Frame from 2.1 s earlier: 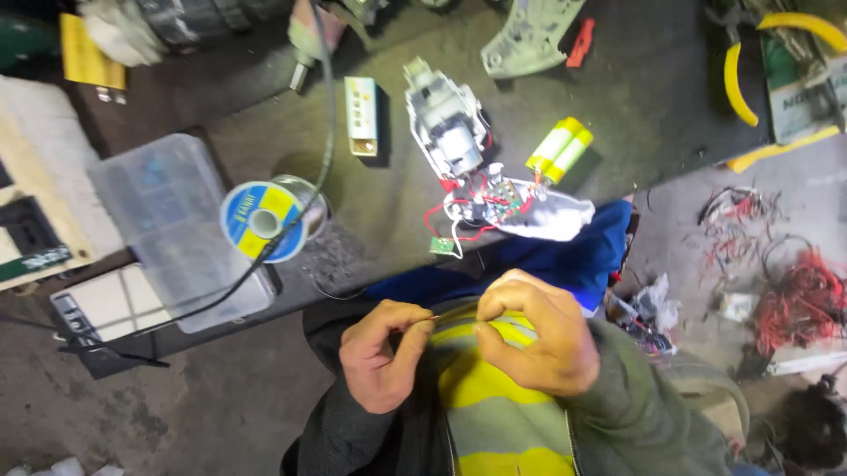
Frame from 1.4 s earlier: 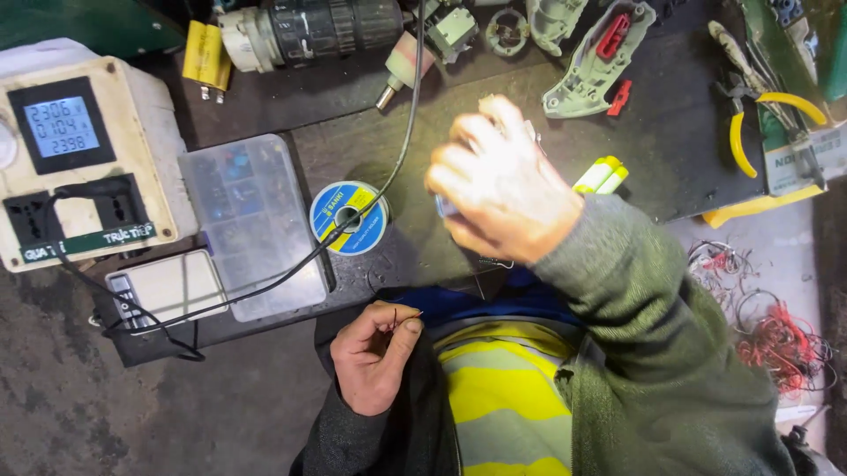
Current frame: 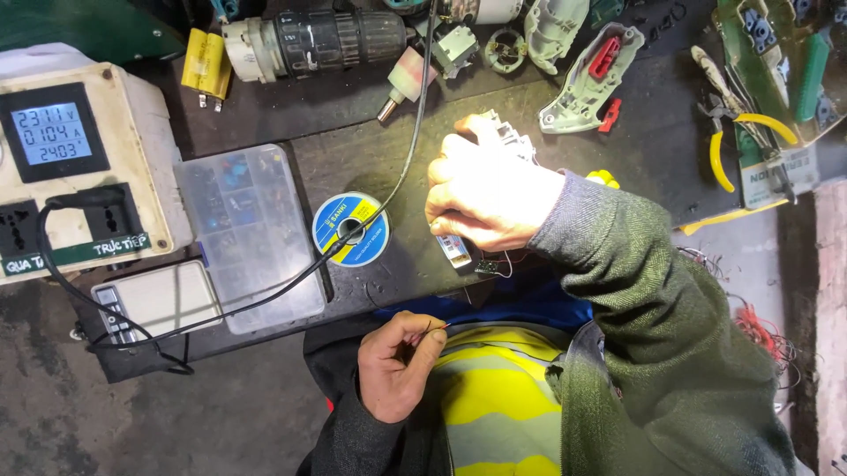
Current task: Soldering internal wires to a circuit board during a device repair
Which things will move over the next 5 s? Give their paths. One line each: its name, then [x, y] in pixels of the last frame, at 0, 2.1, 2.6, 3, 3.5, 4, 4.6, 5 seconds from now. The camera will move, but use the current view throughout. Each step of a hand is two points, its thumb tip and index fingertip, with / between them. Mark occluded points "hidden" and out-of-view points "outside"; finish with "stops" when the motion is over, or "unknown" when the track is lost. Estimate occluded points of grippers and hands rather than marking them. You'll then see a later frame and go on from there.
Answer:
short red and black wire: [426, 332] hidden [439, 267] [458, 264] [458, 259] [458, 259] [459, 262] [460, 268]
blue-handled soldering iron: hidden [682, 347] [618, 325] [621, 316] [592, 299] [587, 296] [626, 309] [615, 308]
left hand: [440, 333]/[441, 331] [359, 370]/[360, 364] [446, 272]/[449, 270] [447, 266]/[452, 274] [447, 265]/[452, 275] [449, 263]/[456, 273] [455, 270]/[457, 268] [447, 272]/[457, 274]
right hand: [429, 224]/[445, 219] [712, 366]/[688, 345] [631, 336]/[619, 312] [627, 337]/[616, 305] [584, 309]/[584, 285] [573, 308]/[584, 287] [650, 298]/[614, 304] [623, 312]/[608, 297]

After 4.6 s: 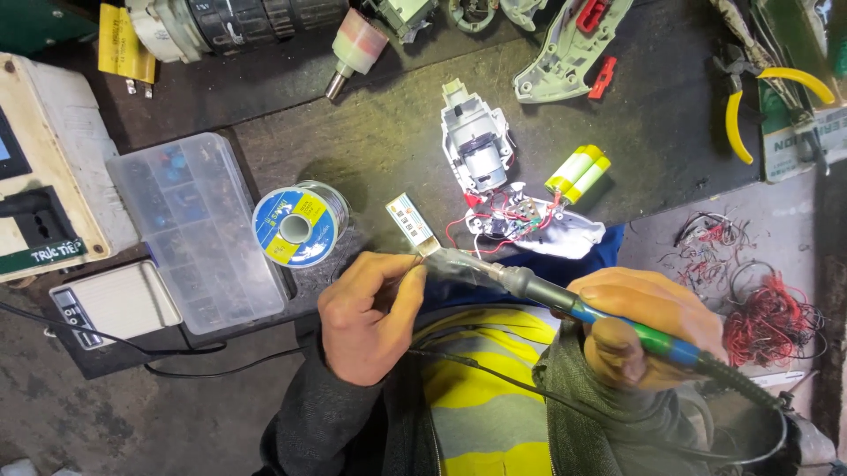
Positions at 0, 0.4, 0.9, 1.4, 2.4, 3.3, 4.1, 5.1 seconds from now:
short red and black wire: [420, 259] [421, 266] [423, 258] [424, 255] [431, 272] outside hidden hidden
blue-handled soldering iron: [596, 317] [583, 316] [561, 308] [555, 304] [653, 311] outside outside outside
left hand: [415, 269]/[417, 267] [405, 272]/[418, 272] [408, 256]/[415, 276] [411, 255]/[416, 277] [409, 275]/[424, 274] outside outside outside
right hand: [619, 310]/[587, 308] [589, 324]/[579, 300] [537, 326]/[548, 293] [531, 311]/[546, 286] [714, 348]/[670, 298] outside outside outside

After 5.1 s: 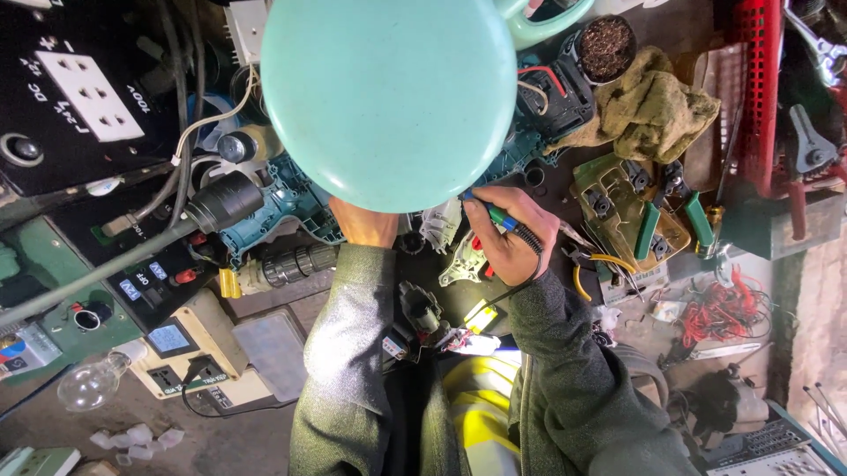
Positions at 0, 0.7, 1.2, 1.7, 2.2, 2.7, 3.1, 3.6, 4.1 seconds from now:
blue-handled soldering iron: [495, 213] [489, 214] [486, 214] [486, 215] [487, 217] [491, 217] [523, 232] [516, 217] [505, 218]
left hand: [380, 202]/[377, 196] [354, 218]/[353, 214] [352, 222]/[353, 219] [351, 224]/[352, 221] [353, 223]/[355, 221] [356, 220]/[359, 218] [354, 216]/[357, 216] [360, 210]/[364, 210] [363, 204]/[366, 205]
right hand: [467, 198]/[469, 194] [460, 199]/[468, 193] [459, 202]/[466, 195] [460, 203]/[468, 196] [460, 205]/[468, 194] [468, 206]/[473, 199] [499, 219]/[500, 216] [501, 203]/[499, 202] [485, 206]/[490, 203]

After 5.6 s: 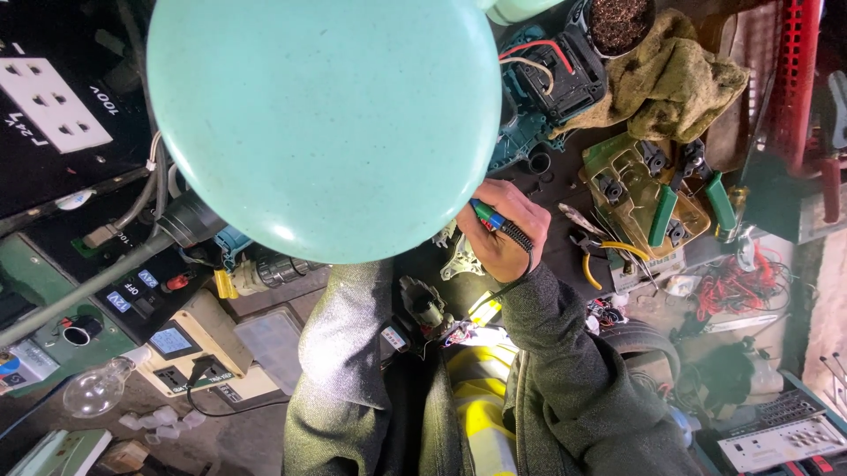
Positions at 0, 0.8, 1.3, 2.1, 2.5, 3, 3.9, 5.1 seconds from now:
short red and black wire: hidden hidden hidden hidden [379, 304] [370, 320] stops
blue-handled soldering iron: [486, 213] [485, 211] [485, 212] [509, 276] [493, 307] [486, 322] stops
left hand: [357, 197]/[362, 201] [357, 199]/[363, 203] [390, 201]/[398, 210] [375, 267]/[380, 275] [367, 306]/[372, 311] [358, 323]/[368, 333] [358, 330]/[362, 334] [358, 329]/[356, 326]
right hand: [455, 196]/[463, 190] [455, 198]/[463, 190] [456, 197]/[463, 187] [524, 275]/[514, 268] [511, 313]/[499, 301] [502, 331]/[493, 318] [494, 335]/[485, 321] [496, 335]/[487, 319]

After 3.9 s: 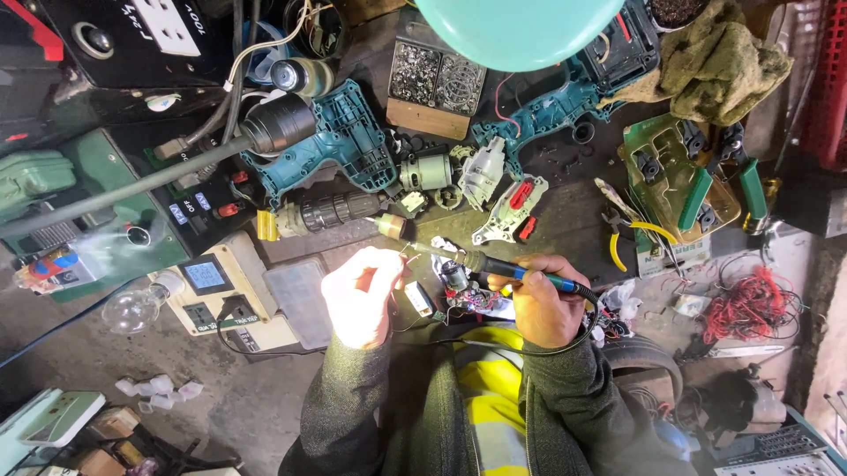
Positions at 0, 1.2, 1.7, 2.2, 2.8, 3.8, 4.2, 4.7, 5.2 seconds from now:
short red and black wire: [410, 255] [413, 252] [412, 249] [414, 250] [420, 304] [475, 373] [480, 396] [471, 387] [475, 379]
blue-handled soldering iron: [517, 272] [520, 271] [520, 270] [519, 272] [589, 331] [535, 372] [525, 378] [502, 375] [511, 366]
left hand: [403, 259]/[406, 264] [403, 259]/[402, 255] [405, 256]/[402, 251] [406, 258]/[404, 251] [409, 310]/[410, 306] [463, 375]/[468, 368] [467, 385]/[464, 387] [466, 376]/[468, 375] [467, 381]/[482, 374]
right hand: [532, 280]/[523, 269] [534, 281]/[524, 268] [535, 277]/[525, 266] [534, 278]/[524, 268] [628, 345]/[629, 335] [510, 390]/[524, 397] [493, 385]/[516, 401] [479, 386]/[498, 401] [480, 377]/[500, 393]

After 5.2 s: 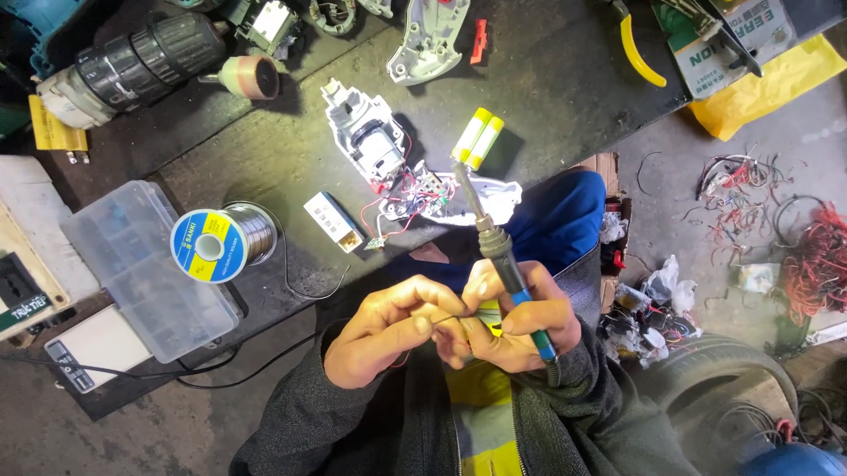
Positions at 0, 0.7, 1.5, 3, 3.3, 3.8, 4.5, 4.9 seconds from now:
short red and black wire: [447, 321] [424, 309] [325, 230] [381, 241] [381, 241] [379, 244] [382, 243] [387, 240]
blue-handled soldering iron: [511, 278] [513, 254] [559, 240] [587, 304] [572, 292] [557, 284] [551, 280] [547, 277]
left hand: [429, 324]/[460, 309] [384, 304]/[395, 288] [374, 200]/[375, 196] [391, 193]/[381, 188] stops
right hand: [460, 321]/[502, 334] [471, 297]/[517, 308] [517, 282]/[550, 283] [600, 315]/[595, 300] [560, 301]/[566, 278] [535, 297]/[547, 270] [530, 292]/[536, 276] [529, 287]/[537, 266]

